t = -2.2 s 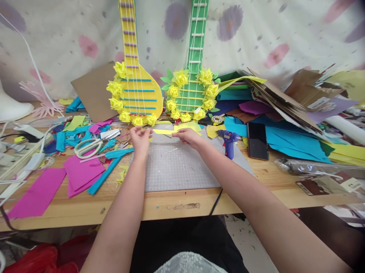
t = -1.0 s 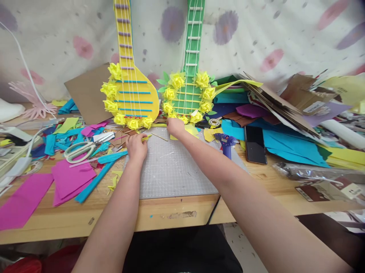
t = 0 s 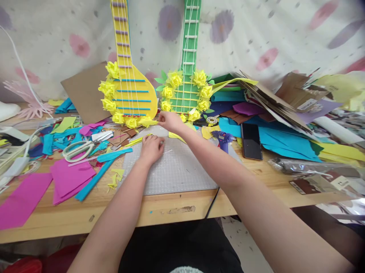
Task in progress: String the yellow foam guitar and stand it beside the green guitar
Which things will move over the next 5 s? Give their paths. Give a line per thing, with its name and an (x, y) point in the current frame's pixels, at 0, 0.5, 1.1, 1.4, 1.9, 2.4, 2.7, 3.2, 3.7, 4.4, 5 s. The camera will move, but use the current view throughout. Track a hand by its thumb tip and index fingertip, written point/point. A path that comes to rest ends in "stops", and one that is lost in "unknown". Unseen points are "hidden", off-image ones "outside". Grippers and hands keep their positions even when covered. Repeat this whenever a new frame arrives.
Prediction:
folded yellow paper strip: (152, 123) (147, 134) stops
small yellow paper sheet: (174, 135) (174, 135) (174, 135) (174, 135) (177, 136) (174, 147) stops
left hand: (163, 145)/(165, 142) (159, 143)/(158, 141) (136, 130)/(138, 126) (162, 143)/(164, 137) (147, 145)/(151, 139) (143, 138)/(146, 132) (170, 156)/(169, 145) (163, 148)/(161, 147) (162, 145)/(158, 141) (162, 145)/(159, 138) (163, 145)/(162, 142)
right hand: (160, 124)/(160, 122) (178, 133)/(177, 131) (187, 137)/(185, 132) (188, 136)/(184, 132) (180, 142)/(174, 136) (183, 149)/(175, 141) (182, 150)/(175, 146) (179, 146)/(180, 147) (182, 146)/(180, 137) (182, 144)/(182, 139) (182, 143)/(178, 142)

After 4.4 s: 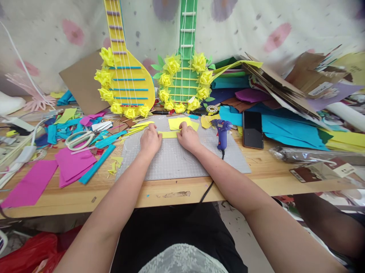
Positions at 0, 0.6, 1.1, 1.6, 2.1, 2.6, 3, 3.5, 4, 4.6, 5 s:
left hand: (159, 134)/(156, 128) (160, 134)/(160, 132) (169, 135)/(163, 133) (162, 136)/(159, 133) (161, 136)/(159, 135) (163, 137)/(161, 136) (164, 135)/(161, 129) (166, 133)/(163, 127) (166, 135)/(163, 126) (164, 138)/(165, 131) (163, 138)/(165, 138)
right hand: (179, 133)/(179, 128) (179, 132)/(176, 131) (172, 134)/(176, 132) (181, 135)/(176, 133) (183, 134)/(177, 129) (178, 133)/(174, 127) (174, 134)/(170, 127) (174, 135)/(171, 136) (175, 132)/(170, 133) (170, 138)/(168, 139) (172, 136)/(169, 133)

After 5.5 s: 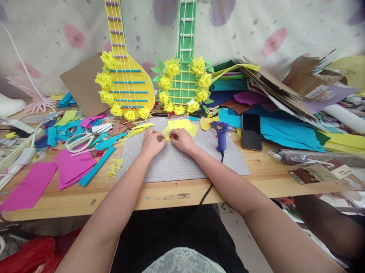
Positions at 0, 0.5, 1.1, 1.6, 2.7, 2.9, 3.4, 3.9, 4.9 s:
left hand: (163, 139)/(164, 139) (166, 139)/(165, 139) (166, 139)/(167, 138) (167, 140)/(167, 138) (162, 137)/(164, 138) (169, 141)/(171, 141) (164, 139)/(167, 139) stops

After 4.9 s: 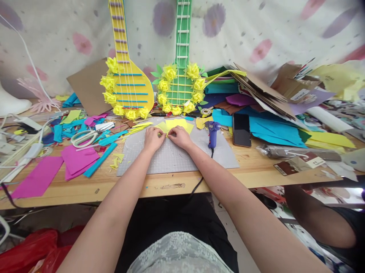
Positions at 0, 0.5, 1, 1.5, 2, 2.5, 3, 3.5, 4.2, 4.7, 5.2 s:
left hand: (165, 134)/(163, 135) (164, 135)/(163, 136) (165, 135)/(163, 135) (164, 134)/(163, 135) (165, 134)/(163, 134) (154, 136)/(160, 133) (157, 134)/(157, 133) (163, 135)/(165, 133) (167, 137)/(165, 137) (160, 137)/(162, 136) (163, 138)/(165, 136)
right hand: (169, 136)/(169, 135) (169, 136)/(169, 135) (171, 135)/(169, 135) (170, 135)/(169, 135) (170, 135)/(168, 135) (170, 135)/(168, 135) (174, 135)/(170, 130) (178, 132)/(172, 130) (173, 135)/(165, 127) (173, 134)/(167, 134) (171, 135)/(169, 134)

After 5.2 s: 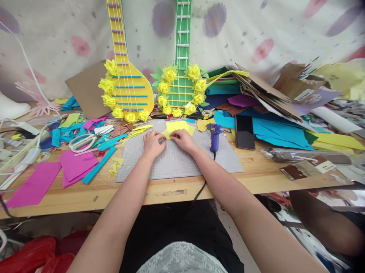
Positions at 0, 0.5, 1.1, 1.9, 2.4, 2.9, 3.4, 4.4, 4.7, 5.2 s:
left hand: (163, 141)/(166, 139) (166, 138)/(165, 140) (168, 138)/(168, 137) (162, 135)/(166, 133) (168, 140)/(168, 140) (166, 141)/(168, 137) (166, 138)/(165, 132) (166, 138)/(165, 132) (166, 138)/(166, 133) (167, 137)/(167, 138)

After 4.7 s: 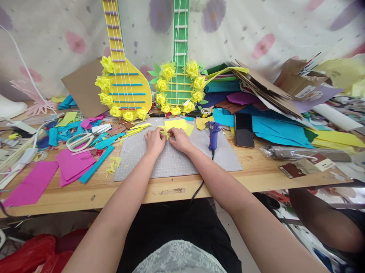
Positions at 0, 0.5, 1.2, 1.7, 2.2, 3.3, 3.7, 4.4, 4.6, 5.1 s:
left hand: (164, 136)/(164, 131) (165, 136)/(166, 136) (167, 137)/(164, 133) (154, 138)/(160, 131) (155, 135)/(159, 132) (161, 139)/(163, 133) stops

